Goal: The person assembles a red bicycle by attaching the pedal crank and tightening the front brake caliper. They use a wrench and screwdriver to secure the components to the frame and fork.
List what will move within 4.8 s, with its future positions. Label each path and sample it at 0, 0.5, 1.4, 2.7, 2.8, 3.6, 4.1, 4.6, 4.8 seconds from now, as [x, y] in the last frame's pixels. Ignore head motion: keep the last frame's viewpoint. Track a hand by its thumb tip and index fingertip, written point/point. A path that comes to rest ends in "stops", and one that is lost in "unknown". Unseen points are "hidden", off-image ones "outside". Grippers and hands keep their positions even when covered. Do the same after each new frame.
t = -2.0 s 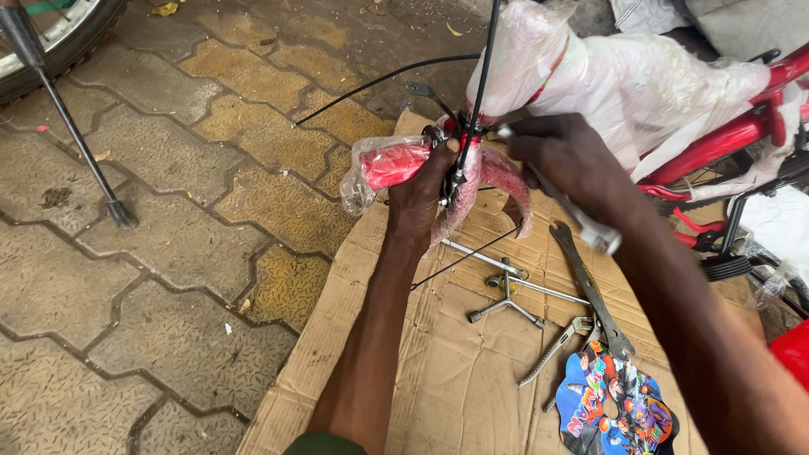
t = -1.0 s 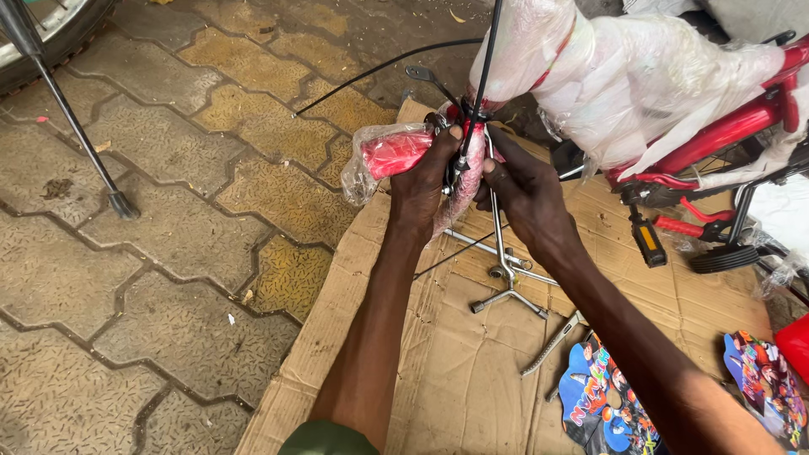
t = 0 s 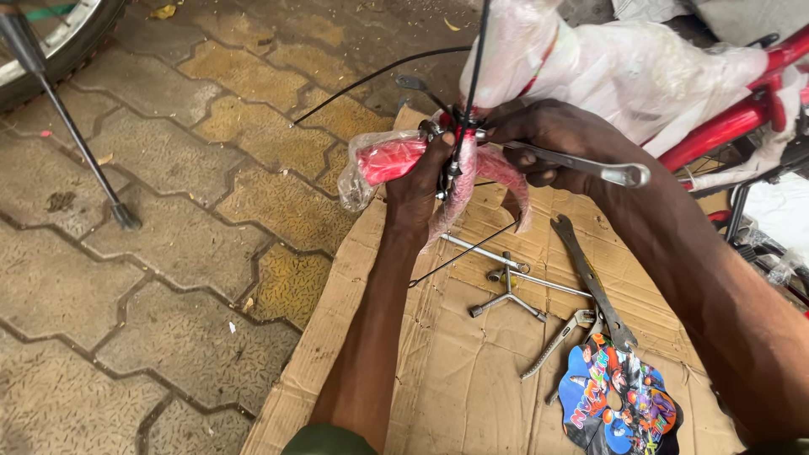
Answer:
silver offset ring wrench: [562, 158] [494, 209] [511, 209] [508, 218] [535, 208] [517, 215] [524, 214] [543, 203] [566, 172]
right hand: [496, 134]/[480, 140] [481, 167]/[478, 128] [489, 157]/[480, 132] [487, 171]/[482, 140] [489, 156]/[481, 144] [491, 155]/[481, 135] [500, 165]/[489, 141] [490, 152]/[481, 135] [504, 141]/[492, 140]

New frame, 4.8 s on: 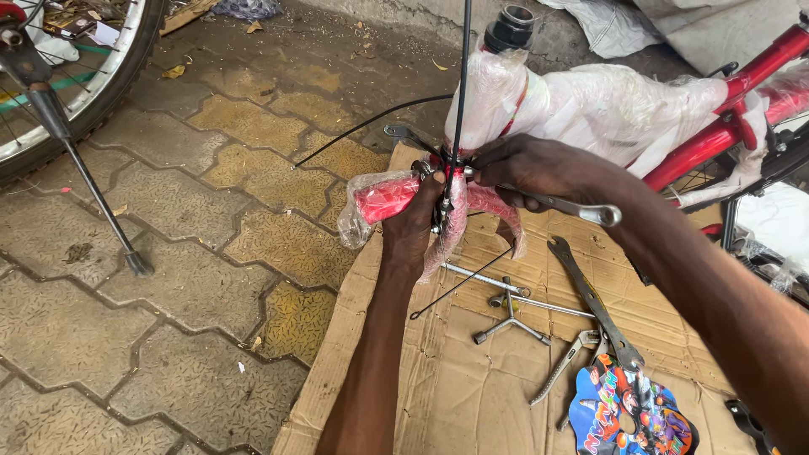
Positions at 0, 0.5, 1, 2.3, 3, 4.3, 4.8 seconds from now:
silver offset ring wrench: [546, 200] [497, 239] [490, 238] [488, 240] [499, 241] [488, 241] [544, 198]
right hand: [486, 175]/[476, 173] [482, 196]/[479, 162] [475, 207]/[471, 165] [472, 201]/[472, 157] [476, 201]/[471, 171] [467, 199]/[464, 167] [481, 179]/[471, 178]

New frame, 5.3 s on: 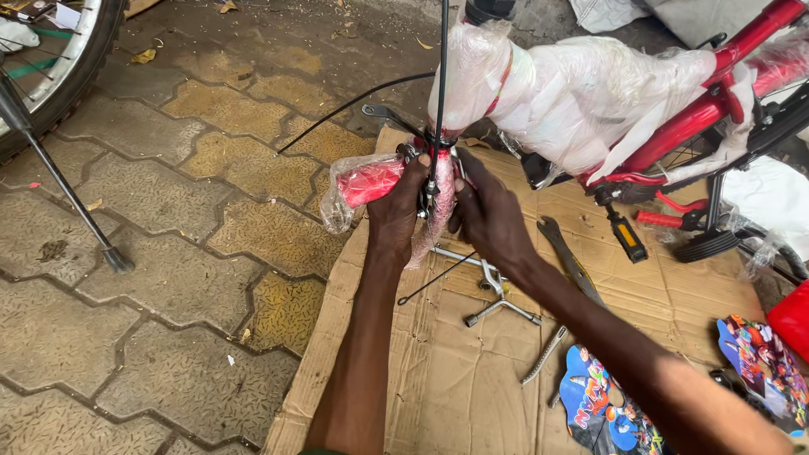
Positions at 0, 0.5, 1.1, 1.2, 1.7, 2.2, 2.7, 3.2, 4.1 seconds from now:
silver offset ring wrench: [474, 230] [513, 211] [469, 229] [470, 227] [517, 217] [492, 225] [486, 231] [532, 198] [519, 202]
right hand: [455, 184]/[450, 145] [464, 170]/[454, 156] [455, 187]/[453, 149] [455, 189]/[451, 147] [462, 169]/[453, 152] [464, 179]/[454, 154] [465, 187]/[451, 152] [481, 161]/[468, 144] [467, 165]/[453, 168]

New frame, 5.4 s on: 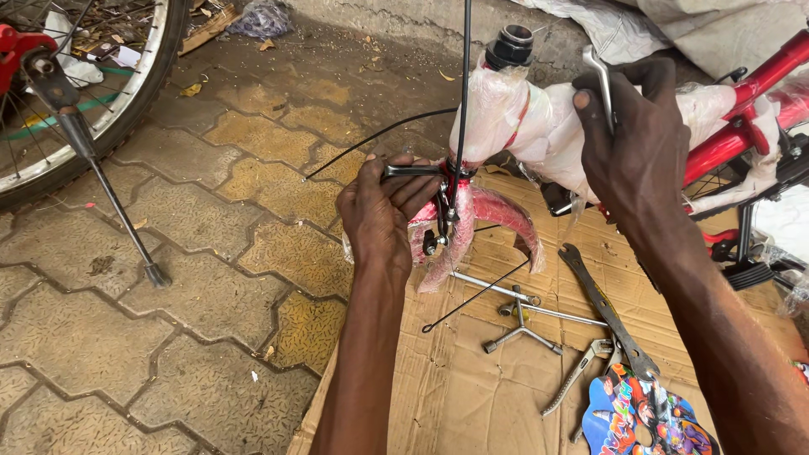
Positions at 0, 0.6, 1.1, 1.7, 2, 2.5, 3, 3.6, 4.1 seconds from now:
silver offset ring wrench: [611, 126] [584, 190] [459, 320] [429, 289] [423, 277] [427, 278] [482, 321] [398, 147] [474, 144]
left hand: [375, 158]/[405, 161] [384, 217]/[398, 227] [412, 228]/[416, 246] [432, 236]/[438, 236] [432, 232]/[436, 245] [441, 227]/[442, 229] [439, 224]/[443, 243] [430, 237]/[434, 226] [432, 235]/[433, 238]
right hand: [583, 97]/[586, 87] [567, 165]/[584, 143] [445, 280]/[444, 271] [426, 258]/[428, 256] [429, 255]/[426, 258] [431, 255]/[428, 256] [451, 245]/[444, 255] [417, 178]/[425, 194] [468, 178]/[470, 193]

